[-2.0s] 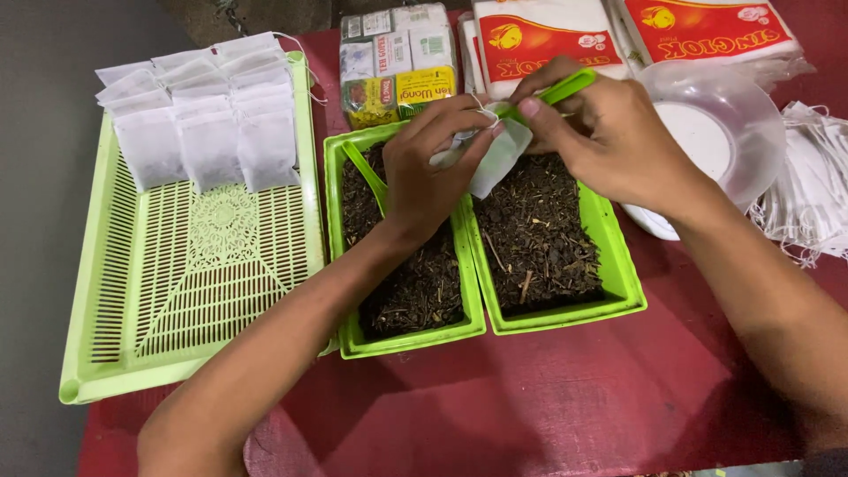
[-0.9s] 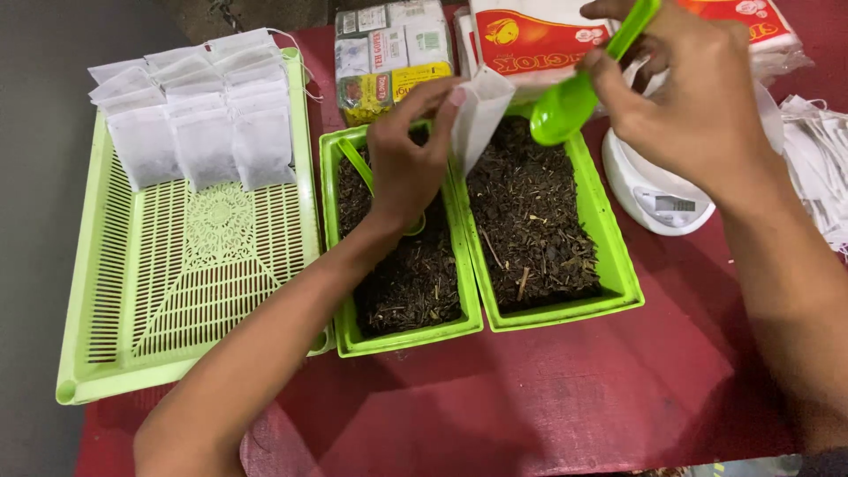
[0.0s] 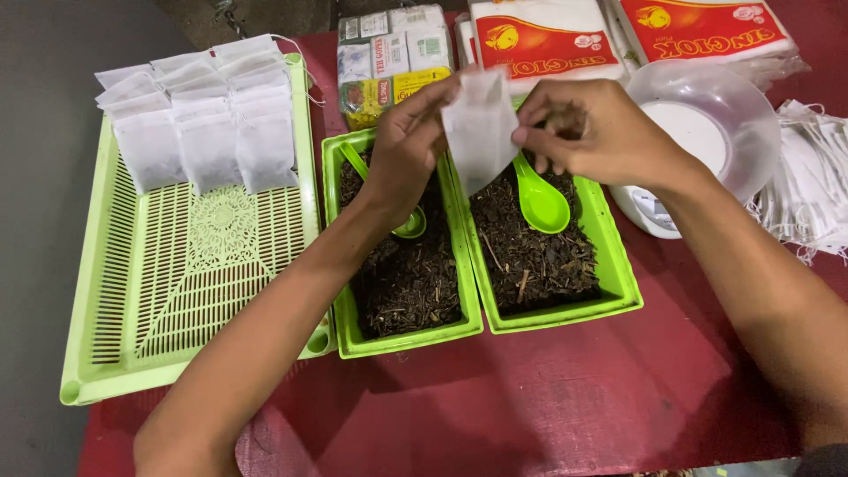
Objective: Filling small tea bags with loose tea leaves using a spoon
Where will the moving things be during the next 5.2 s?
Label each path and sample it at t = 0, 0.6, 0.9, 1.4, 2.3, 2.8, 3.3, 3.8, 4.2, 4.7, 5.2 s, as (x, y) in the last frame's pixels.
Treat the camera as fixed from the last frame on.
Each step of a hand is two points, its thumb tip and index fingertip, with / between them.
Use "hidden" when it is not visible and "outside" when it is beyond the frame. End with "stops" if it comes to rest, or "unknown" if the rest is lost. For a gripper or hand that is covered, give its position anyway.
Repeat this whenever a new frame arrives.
white drawstring tea bag: (480, 130) (517, 88) (504, 72) (483, 75) (498, 125) (492, 134) (482, 119) (488, 112) (500, 106) (496, 100) (498, 93)
left hand: (451, 111)/(473, 83) (475, 127)/(474, 119) (468, 122)/(470, 115) (465, 119)/(453, 115) (477, 129)/(473, 117) (464, 124)/(471, 112) (501, 143)/(499, 131) (488, 134)/(490, 101) (488, 139)/(488, 124) (482, 140)/(475, 114) (484, 132)/(477, 119)
right hand: (516, 142)/(519, 140) (514, 127)/(507, 108) (518, 116)/(525, 114) (502, 122)/(513, 114) (504, 140)/(497, 118) (512, 125)/(501, 99) (503, 134)/(512, 124) (491, 134)/(499, 126) (498, 132)/(505, 125) (498, 134)/(495, 130) (500, 129)/(490, 110)

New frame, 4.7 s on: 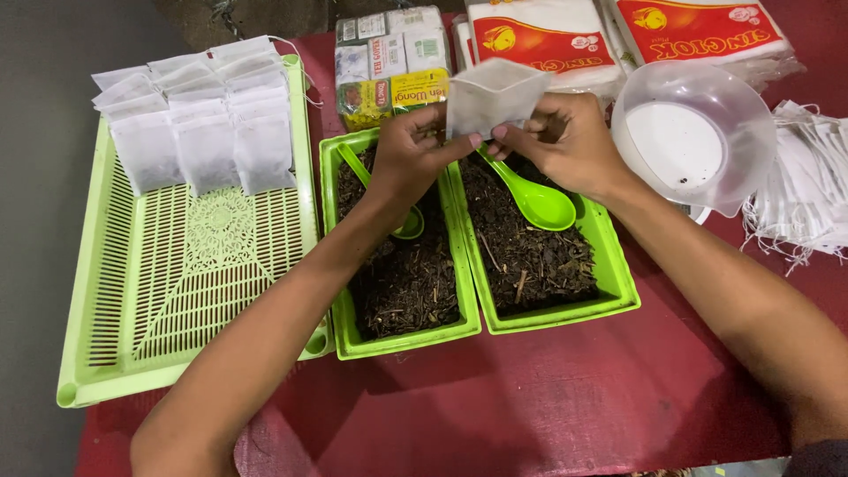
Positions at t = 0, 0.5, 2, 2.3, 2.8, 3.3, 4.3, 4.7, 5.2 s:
white drawstring tea bag: (493, 101) (496, 93) (485, 96) (493, 101) (493, 106) (494, 116) (494, 126) (495, 143) (481, 157)
left hand: (479, 140)/(473, 115) (482, 132)/(475, 120) (483, 126)/(481, 117) (484, 130)/(484, 117) (488, 126)/(483, 116) (487, 131)/(451, 96) (476, 120)/(464, 98) (476, 127)/(487, 109) (474, 129)/(482, 113)
right hand: (495, 134)/(493, 131) (498, 130)/(488, 111) (501, 118)/(496, 125) (496, 130)/(488, 107) (488, 140)/(487, 113) (492, 142)/(509, 128) (506, 118)/(506, 109) (522, 120)/(514, 55) (518, 119)/(514, 110)

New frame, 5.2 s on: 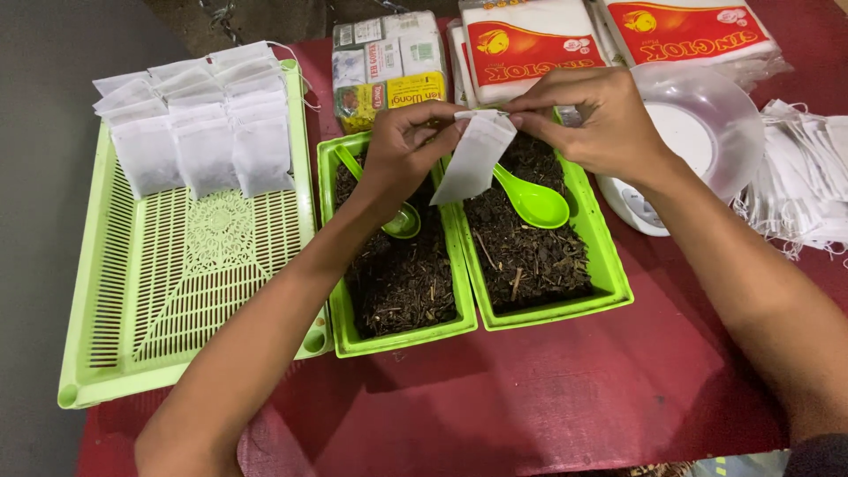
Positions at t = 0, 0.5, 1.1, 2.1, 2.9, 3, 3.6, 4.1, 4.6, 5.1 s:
white drawstring tea bag: (474, 156) (476, 131) (465, 117) (452, 110) (452, 113) (451, 114) (452, 115) stops
green plastic spoon: (522, 195) (522, 195) (522, 195) (534, 100) (507, 135) (500, 141) (498, 150) (537, 152) (558, 174) (556, 174)
left hand: (467, 130)/(475, 114) (462, 119)/(460, 104) (447, 105)/(446, 90) (432, 96)/(432, 82) (433, 92)/(432, 80) (430, 89)/(430, 86) (432, 93)/(434, 82) (436, 95)/(436, 84) (436, 97)/(439, 90) (437, 97)/(441, 89)
right hand: (509, 119)/(506, 110) (536, 99)/(522, 85) (533, 105)/(520, 89) (541, 74)/(547, 77) (511, 151)/(497, 136) (509, 160)/(495, 147) (512, 178)/(495, 159) (556, 173)/(533, 157) (557, 158)/(532, 140) (558, 157)/(544, 154)

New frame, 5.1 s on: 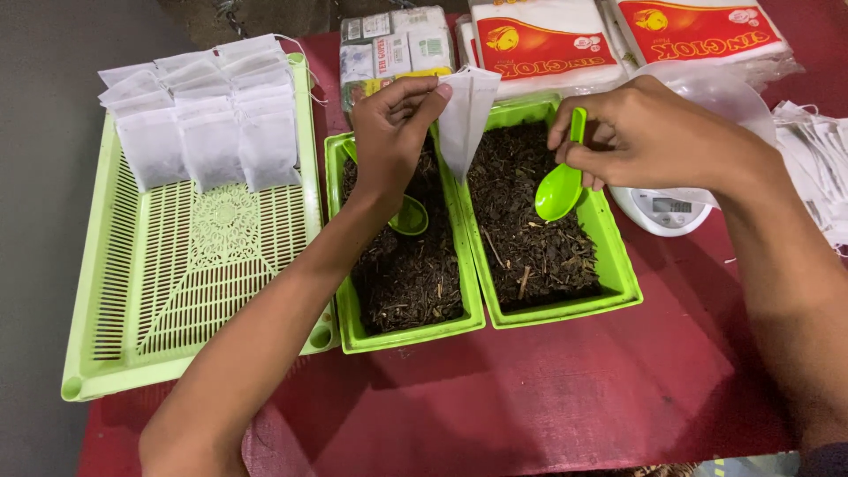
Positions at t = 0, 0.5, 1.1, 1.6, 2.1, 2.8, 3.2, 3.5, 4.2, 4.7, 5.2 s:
white drawstring tea bag: (465, 118) (467, 120) (468, 121) (469, 122) (469, 123) (471, 126) (484, 121) (486, 125) (495, 138) (493, 136) (501, 148)
green plastic spoon: (566, 174) (550, 166) (553, 169) (559, 150) (538, 179) (528, 176) (531, 182) (532, 189) (533, 189) (548, 162) (599, 97)
left hand: (448, 94)/(452, 87) (449, 96)/(451, 86) (451, 98)/(455, 89) (452, 97)/(454, 89) (453, 100)/(454, 88) (459, 105)/(459, 91) (467, 107)/(463, 89) (473, 117)/(468, 97) (481, 129)/(481, 110) (479, 120)/(481, 107) (497, 135)/(497, 117)
right hand: (568, 156)/(553, 153) (556, 146)/(541, 146) (556, 147)/(546, 143) (575, 122)/(562, 126) (545, 159)/(535, 158) (537, 155)/(524, 151) (537, 155)/(525, 157) (542, 175)/(524, 168) (537, 163)/(527, 161) (560, 134)/(546, 128) (622, 49)/(615, 50)

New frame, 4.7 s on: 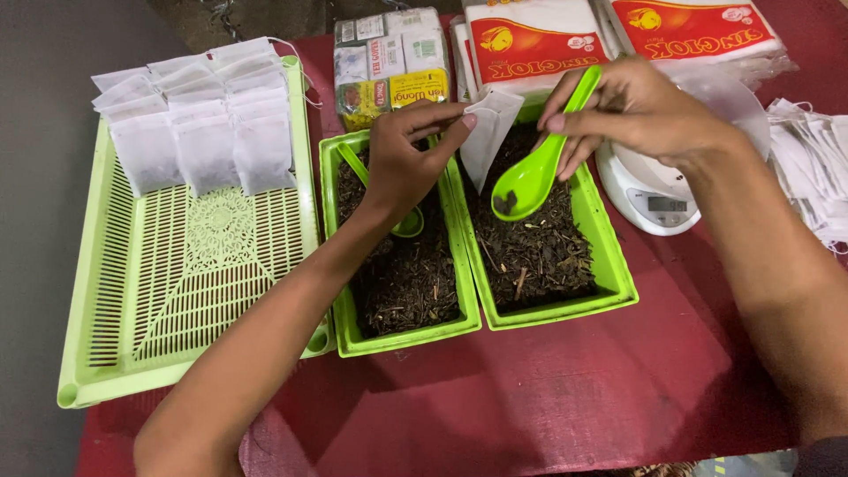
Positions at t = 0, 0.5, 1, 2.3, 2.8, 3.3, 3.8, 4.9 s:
white drawstring tea bag: (486, 136) (494, 148) (508, 155) (497, 133) (487, 115) (491, 129) (488, 129) (483, 129)
green plastic spoon: (542, 162) (591, 96) (584, 116) (544, 85) (583, 151) (576, 240) (556, 195) (588, 166)
left hand: (472, 120)/(474, 107) (490, 135)/(489, 117) (507, 155)/(516, 153) (493, 134)/(482, 130) (464, 110)/(463, 99) (475, 118)/(480, 100) (473, 115)/(476, 101) (468, 113)/(470, 99)
right hand: (553, 133)/(539, 128) (613, 47)/(607, 49) (585, 73)/(590, 86) (565, 82)/(566, 72) (587, 121)/(583, 108) (542, 235)/(586, 230) (522, 174)/(564, 180) (563, 148)/(616, 154)

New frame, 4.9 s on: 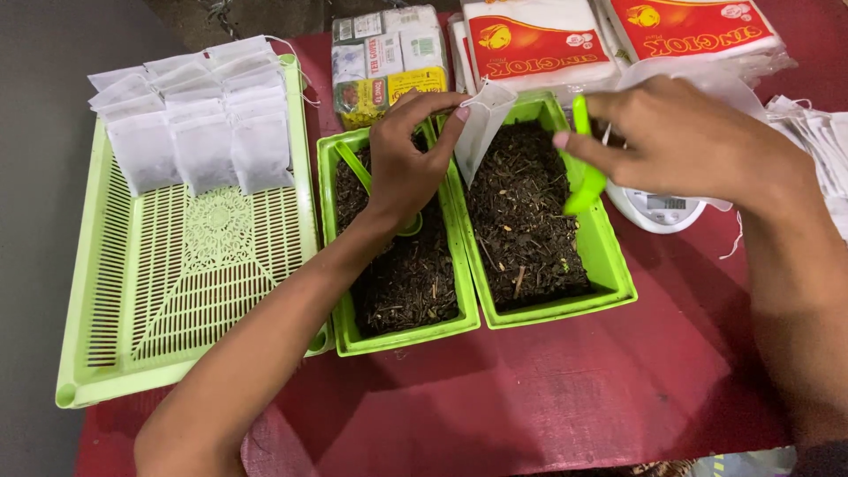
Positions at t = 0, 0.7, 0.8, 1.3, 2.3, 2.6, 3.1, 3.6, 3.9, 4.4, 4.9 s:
white drawstring tea bag: (481, 129) (476, 128) (470, 119) (466, 117) (471, 124) (475, 127) (473, 129) (469, 124) (471, 128) (479, 136) (481, 139)
green plastic spoon: (587, 166) (540, 152) (538, 139) (523, 126) (568, 141) (562, 183) (529, 147) (534, 106) (550, 142) (547, 155) (541, 152)
left hand: (466, 112)/(468, 98) (462, 110)/(463, 96) (455, 105)/(454, 90) (448, 101)/(443, 89) (452, 102)/(454, 100) (455, 107)/(455, 98) (453, 106)/(453, 99) (449, 103)/(450, 93) (449, 104)/(449, 102) (458, 108)/(461, 101) (458, 111)/(464, 106)
right hand: (562, 147)/(615, 154) (524, 138)/(552, 123) (537, 131)/(542, 111) (511, 139)/(494, 133) (557, 124)/(603, 119) (535, 167)/(584, 174) (528, 144)/(546, 122) (535, 107)/(530, 94) (573, 127)/(558, 120) (573, 127)/(559, 141) (571, 125)/(561, 137)

